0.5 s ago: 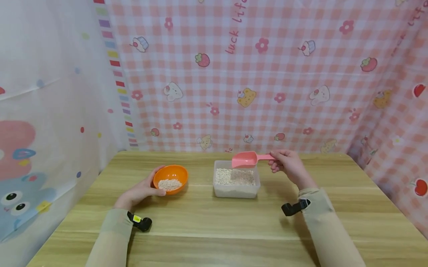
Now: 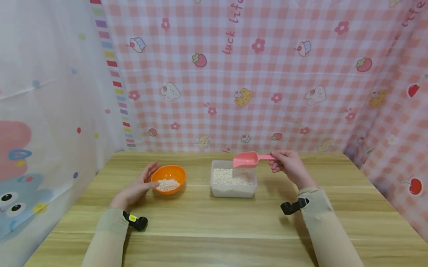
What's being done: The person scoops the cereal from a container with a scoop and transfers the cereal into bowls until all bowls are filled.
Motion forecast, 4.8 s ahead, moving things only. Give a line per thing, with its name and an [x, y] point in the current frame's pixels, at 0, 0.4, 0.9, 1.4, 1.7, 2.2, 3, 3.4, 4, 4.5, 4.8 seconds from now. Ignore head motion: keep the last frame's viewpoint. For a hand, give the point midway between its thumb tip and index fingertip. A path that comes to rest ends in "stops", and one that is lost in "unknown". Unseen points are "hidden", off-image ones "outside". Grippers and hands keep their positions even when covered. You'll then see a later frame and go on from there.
pink plastic scoop: [251, 159] [251, 160] [251, 160] [250, 162] [247, 162] [250, 160] [251, 164] [247, 168] [245, 172] [241, 173] [238, 173]
left hand: [161, 171] [168, 153] [212, 160] [217, 165] [216, 168] stops
right hand: [266, 153] [266, 154] [265, 154] [265, 155] [262, 154] [262, 149] [257, 150] [254, 154] [256, 161] [250, 161] [247, 162]

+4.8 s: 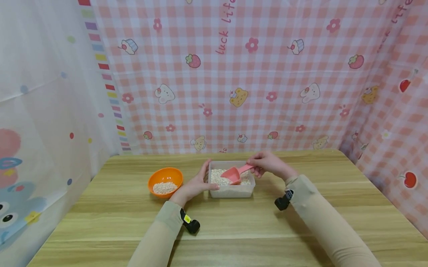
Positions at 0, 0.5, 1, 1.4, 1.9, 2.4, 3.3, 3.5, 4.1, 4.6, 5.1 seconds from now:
right hand: [244, 162] [238, 167] [244, 164] [248, 162] [250, 160] stops

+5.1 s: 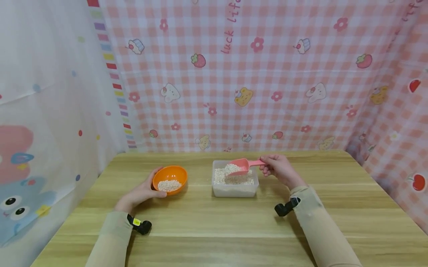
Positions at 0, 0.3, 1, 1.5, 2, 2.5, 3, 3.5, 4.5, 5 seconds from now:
pink plastic scoop: [243, 166] [243, 166] [226, 157] [212, 156] [205, 157] [201, 159] [196, 159] [191, 160] [184, 160] [181, 162]
right hand: [256, 158] [256, 158] [240, 148] [226, 147] [219, 147] [215, 149] [211, 150] [206, 149] [198, 150] [194, 152]

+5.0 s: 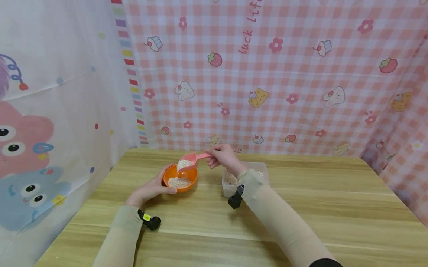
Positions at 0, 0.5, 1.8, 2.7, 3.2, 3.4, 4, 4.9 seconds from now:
pink plastic scoop: [192, 160] [191, 164] [196, 168] [230, 159] [251, 160] [254, 160] [257, 167] [255, 171]
right hand: [206, 151] [202, 154] [203, 157] [245, 151] [267, 153] [269, 153] [271, 159] [268, 163]

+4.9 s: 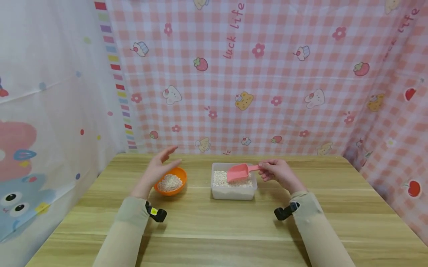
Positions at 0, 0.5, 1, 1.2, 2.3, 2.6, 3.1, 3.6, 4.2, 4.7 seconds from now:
pink plastic scoop: [243, 171] [243, 171] [245, 172] [246, 171] [251, 166] [248, 168] [247, 171] [240, 172] [235, 171] [231, 171]
left hand: [181, 152] [213, 154] [219, 171] stops
right hand: [256, 164] [256, 163] [257, 163] [258, 161] [256, 154] [256, 158] [258, 163] [252, 164] [246, 161] [241, 162]

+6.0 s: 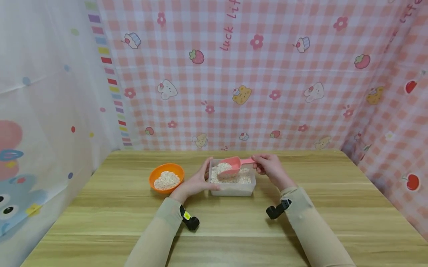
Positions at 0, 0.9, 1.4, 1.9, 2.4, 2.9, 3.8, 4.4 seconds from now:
pink plastic scoop: [235, 165] [240, 160] [240, 162] [240, 162] [240, 162] [239, 161] [212, 153] [189, 159]
left hand: [215, 169] [215, 168] [204, 160] [174, 161] [166, 172] [163, 175] stops
right hand: [249, 156] [254, 153] [253, 153] [253, 153] [253, 153] [252, 153] [226, 145] [203, 149]

